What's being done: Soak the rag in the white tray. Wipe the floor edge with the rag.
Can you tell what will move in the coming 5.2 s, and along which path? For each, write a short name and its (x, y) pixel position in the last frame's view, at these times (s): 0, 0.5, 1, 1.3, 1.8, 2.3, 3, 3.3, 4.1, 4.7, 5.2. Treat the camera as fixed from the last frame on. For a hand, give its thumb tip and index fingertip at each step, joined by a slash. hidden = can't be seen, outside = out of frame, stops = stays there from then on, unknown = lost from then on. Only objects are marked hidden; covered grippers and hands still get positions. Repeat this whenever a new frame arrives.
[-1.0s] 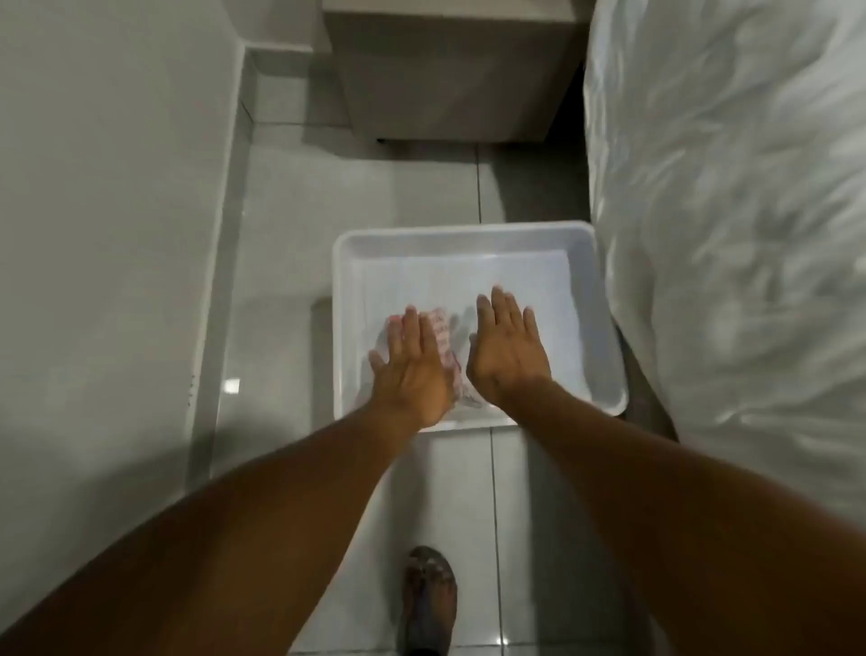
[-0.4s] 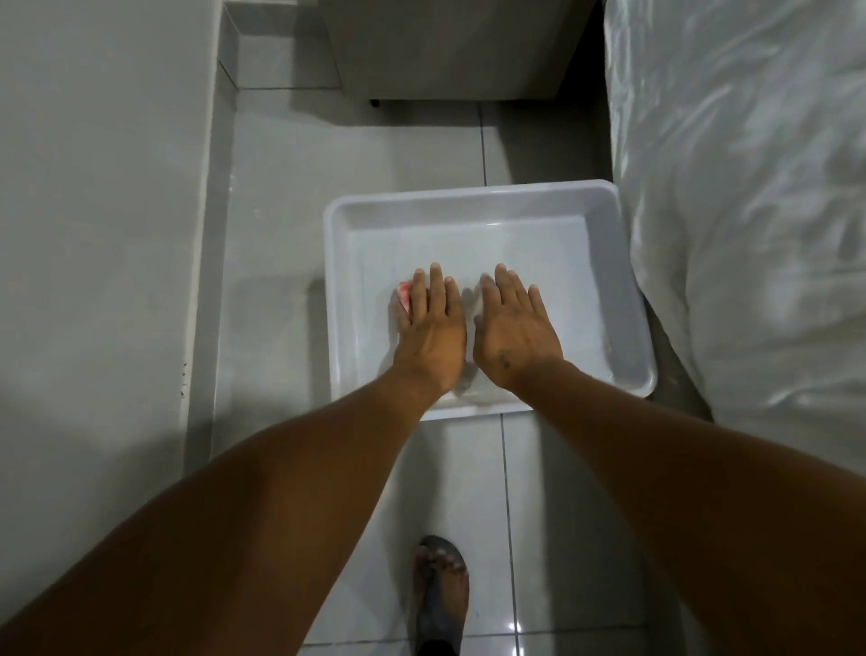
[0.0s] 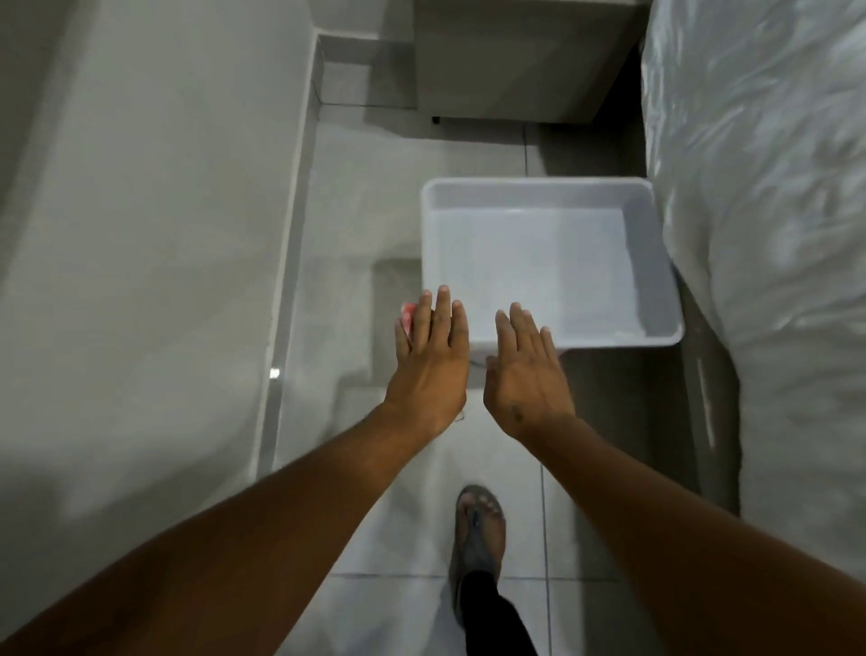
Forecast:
red and white striped rag: (419, 338) (286, 574) (277, 577) (269, 599) (275, 575) (279, 553) (285, 477) (283, 503) (290, 442) (291, 455) (303, 447)
left hand: (452, 386)/(452, 299) (309, 597)/(316, 543) (303, 601)/(295, 550) (287, 605)/(290, 574) (278, 598)/(279, 564) (279, 578)/(282, 542) (298, 496)/(300, 459) (290, 518)/(299, 484) (301, 454)/(303, 423) (305, 474)/(306, 440) (307, 467)/(323, 440)
right hand: (495, 352)/(503, 310) (331, 560)/(333, 511) (363, 538)/(370, 500) (361, 513)/(372, 468) (366, 508)/(372, 466) stops

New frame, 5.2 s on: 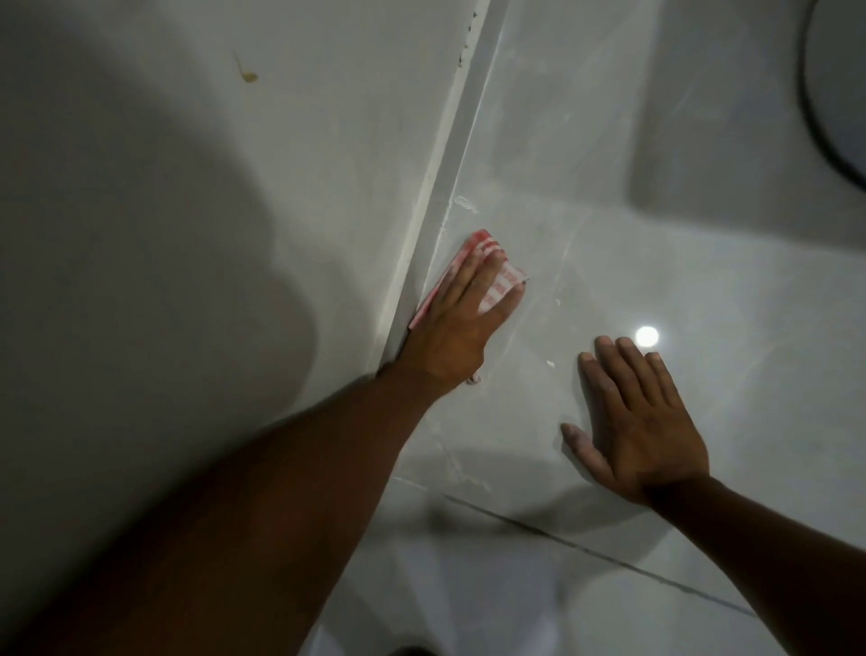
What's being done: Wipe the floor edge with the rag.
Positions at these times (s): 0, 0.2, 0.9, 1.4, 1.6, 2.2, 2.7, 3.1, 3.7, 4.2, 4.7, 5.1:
red and white striped rag: (472, 284) (483, 223) (448, 308) (431, 360) (413, 416) (517, 91) (510, 81) (436, 333) (465, 239) (436, 366) (448, 309) (518, 360)
left hand: (470, 322)/(512, 279) (491, 275)/(526, 202) (454, 355)/(479, 298) (446, 376)/(455, 343) (446, 450)/(443, 415) (513, 131)/(570, 63) (528, 136)/(544, 57) (443, 375)/(468, 329) (476, 277)/(496, 224) (431, 406)/(465, 359) (452, 347)/(482, 298) (534, 405)/(574, 323)
right hand: (571, 421)/(594, 352) (570, 422)/(594, 350) (571, 422)/(593, 351) (571, 424)/(594, 353) (570, 422)/(593, 351) (561, 422)/(585, 352) (567, 424)/(589, 356) (569, 426)/(591, 352) (571, 423)/(595, 351) (572, 422)/(597, 351) (572, 422)/(595, 353) (639, 390)/(670, 306)

